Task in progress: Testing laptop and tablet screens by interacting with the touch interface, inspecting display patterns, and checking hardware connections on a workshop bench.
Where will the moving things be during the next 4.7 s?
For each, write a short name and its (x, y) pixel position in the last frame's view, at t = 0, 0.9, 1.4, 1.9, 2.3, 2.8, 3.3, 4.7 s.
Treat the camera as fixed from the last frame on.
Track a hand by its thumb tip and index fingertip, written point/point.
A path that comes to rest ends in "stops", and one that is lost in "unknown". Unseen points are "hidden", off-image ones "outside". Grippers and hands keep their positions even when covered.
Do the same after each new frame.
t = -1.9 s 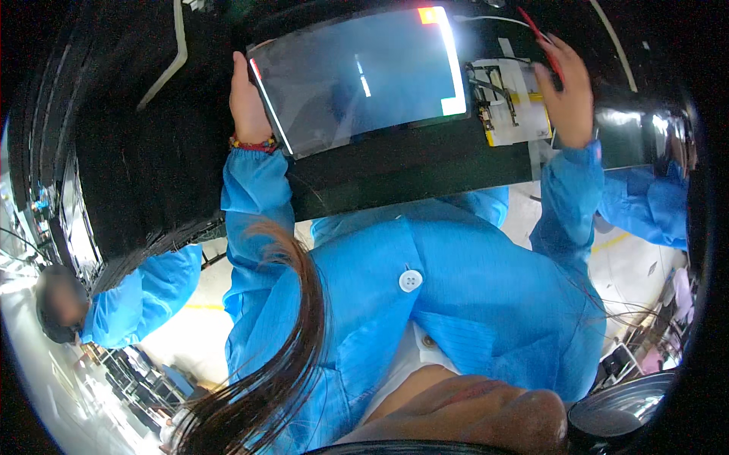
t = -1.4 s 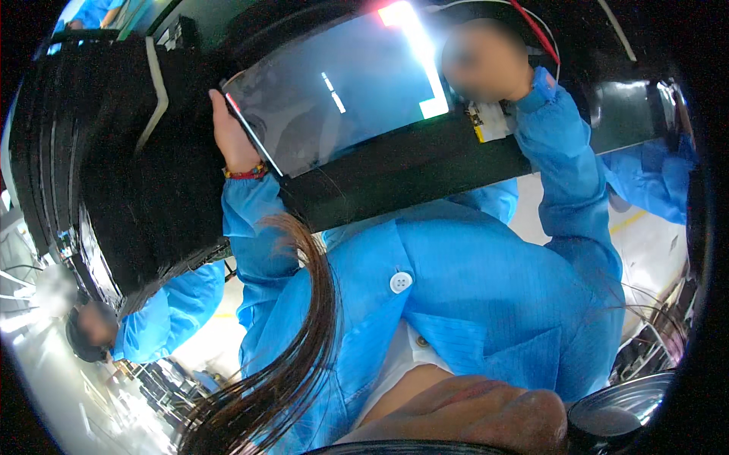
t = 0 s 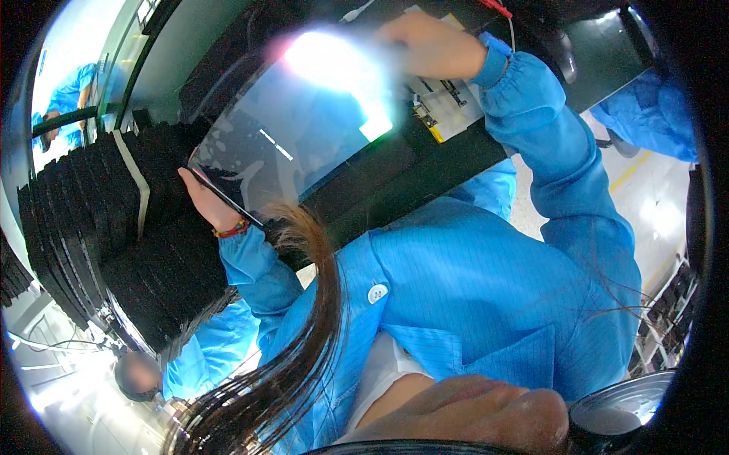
right hand: (370, 67)/(370, 60) (535, 28)/(534, 4) (536, 35)/(534, 10) (437, 38)/(416, 13) (386, 77)/(372, 56) (380, 62)/(379, 32) (378, 62)/(375, 60) (465, 9)/outside

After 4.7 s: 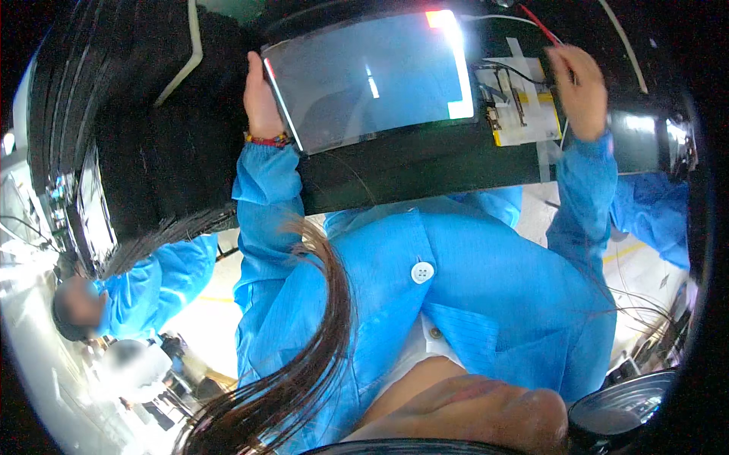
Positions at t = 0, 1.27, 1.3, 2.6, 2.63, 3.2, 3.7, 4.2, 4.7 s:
tablet screen panel: (368, 80) (370, 80) (371, 80) (374, 80) (375, 80) (358, 88) (350, 90) stops
left hand: (247, 57)/(285, 48) (252, 57)/(287, 49) (253, 56)/(287, 49) (259, 54)/(290, 49) (261, 53)/(292, 48) (241, 61)/(279, 52) stops
right hand: (552, 59)/(549, 50) (507, 76)/(496, 53) (500, 75)/(489, 54) (483, 24)/(477, 6) (482, 24)/(478, 5) (472, 64)/(471, 55) stops

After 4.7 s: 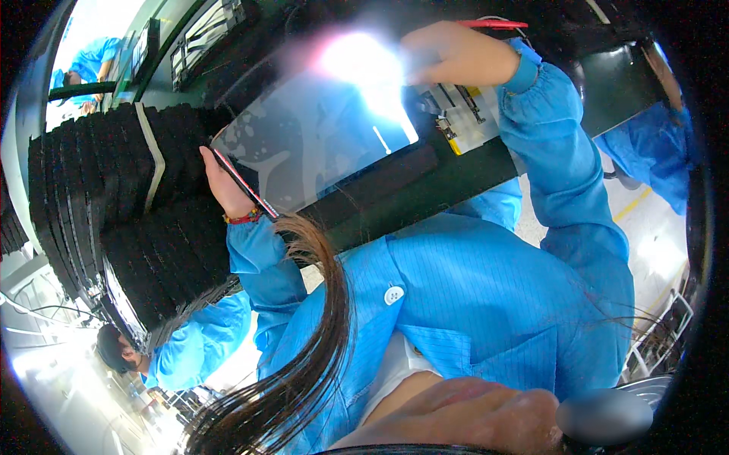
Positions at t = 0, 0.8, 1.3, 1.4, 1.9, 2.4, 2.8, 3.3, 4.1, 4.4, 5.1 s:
tablet screen panel: (313, 136) (315, 135) (316, 128) (317, 126) (315, 122) (317, 122) (316, 119) (315, 118) (322, 114) (321, 112) (307, 135)
left hand: (207, 144)/(237, 122) (204, 145)/(231, 122) (203, 146)/(233, 123) (203, 144)/(232, 120) (207, 141)/(240, 118) (206, 142)/(234, 122) (205, 143)/(233, 124) (204, 141)/(234, 123) (211, 134)/(238, 115) (211, 133)/(238, 113) (227, 151)/(226, 133)
right hand: (411, 80)/(410, 71) (412, 91)/(405, 74) (406, 89)/(397, 68) (404, 89)/(396, 68) (403, 90)/(366, 24) (430, 33)/outside (454, 47)/(454, 41) (453, 47)/(452, 43) (446, 92)/(429, 63) (428, 101)/(428, 66) (426, 90)/(423, 51)

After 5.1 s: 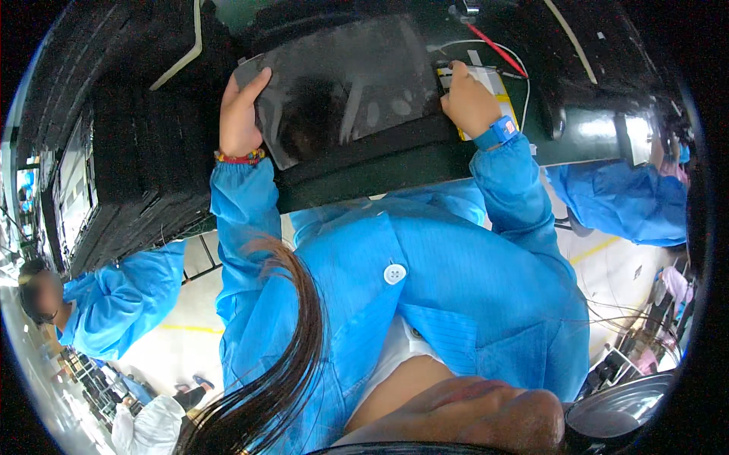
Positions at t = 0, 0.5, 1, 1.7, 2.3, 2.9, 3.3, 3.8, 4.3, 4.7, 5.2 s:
tablet screen panel: (345, 89) (388, 138) (355, 122) (352, 123) (356, 123) (357, 123) (358, 123) (361, 116) outside outside outside
red pen: (497, 49) (497, 49) (497, 49) (527, 53) (487, 111) (481, 102) (518, 53) (453, 30) stops
left hand: (263, 72)/(265, 57) (320, 223)/(339, 198) (271, 170)/(290, 144) (328, 185)/(294, 131) (330, 183)/(288, 131) unknown
right hand: (447, 95)/(456, 65) (456, 85)/(445, 65) (438, 84)/(430, 68) (534, 23)/(529, 14) (428, 118)/(438, 119) (427, 116)/(448, 120) (499, 43)/(507, 43) (425, 122)/(431, 88) outside outside outside

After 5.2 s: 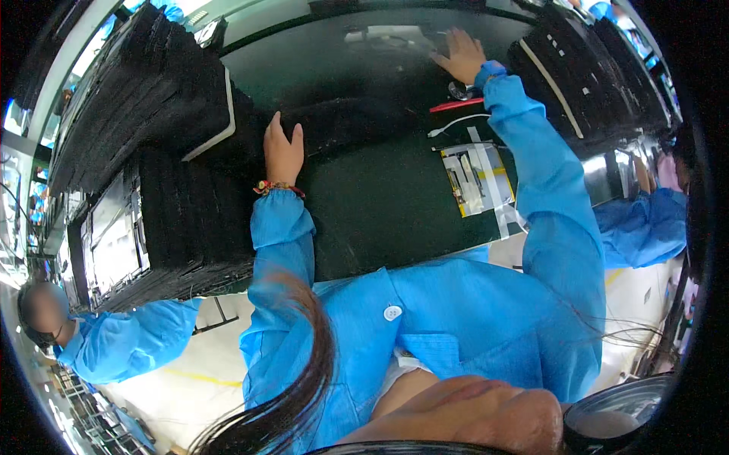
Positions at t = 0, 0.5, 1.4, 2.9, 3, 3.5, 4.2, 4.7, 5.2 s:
tablet screen panel: hidden (342, 156) (391, 191) (377, 190) stops
left hand: (298, 125)/(277, 113) (300, 149)/(275, 135) (371, 242)/(366, 205) (443, 190)/(438, 185) (447, 189)/(443, 183) (445, 193)/(441, 187) stops
right hand: (430, 56)/(449, 30) (378, 103)/(388, 88) (423, 223)/(413, 168) (459, 181)/(454, 179) (458, 182)/(451, 180) (460, 180)/(453, 173) (463, 179)/(466, 174) stops

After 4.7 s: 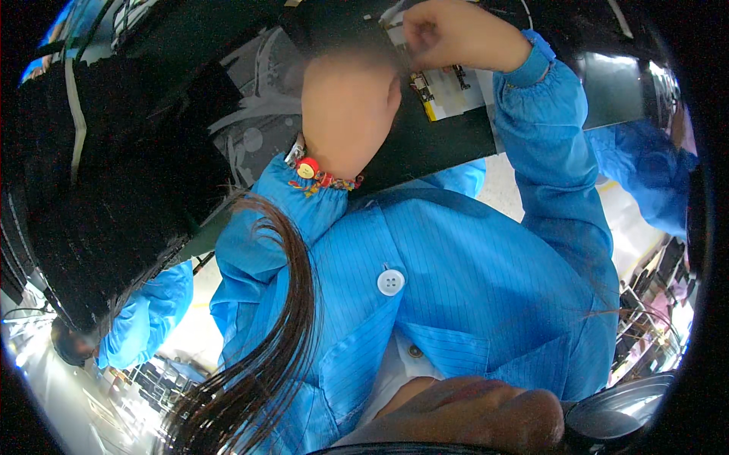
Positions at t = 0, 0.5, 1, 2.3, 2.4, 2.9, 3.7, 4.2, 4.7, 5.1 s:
tablet screen panel: (280, 107) (280, 107) (280, 107) (308, 137) (309, 137) (295, 127) (277, 109) stops
small flex cable: (293, 2) hidden hidden (355, 41) (356, 41) (383, 47) (401, 39) (400, 38) (407, 41) (403, 43)
left hand: (392, 83)/(385, 76) (392, 85)/(387, 74) (393, 84)/(387, 73) (303, 80)/(290, 54) (303, 81)/(290, 55) (358, 187)/(375, 138) (391, 66)/(387, 55) stops
right hand: (424, 61)/(428, 52) (427, 60)/(433, 54) (427, 60)/(431, 54) (378, 44)/(365, 16) (379, 48)/(365, 20) (398, 44)/(385, 42) (412, 32)/(409, 25) (410, 30)/(409, 26) (426, 45)/(413, 30) (416, 48)/(413, 36)

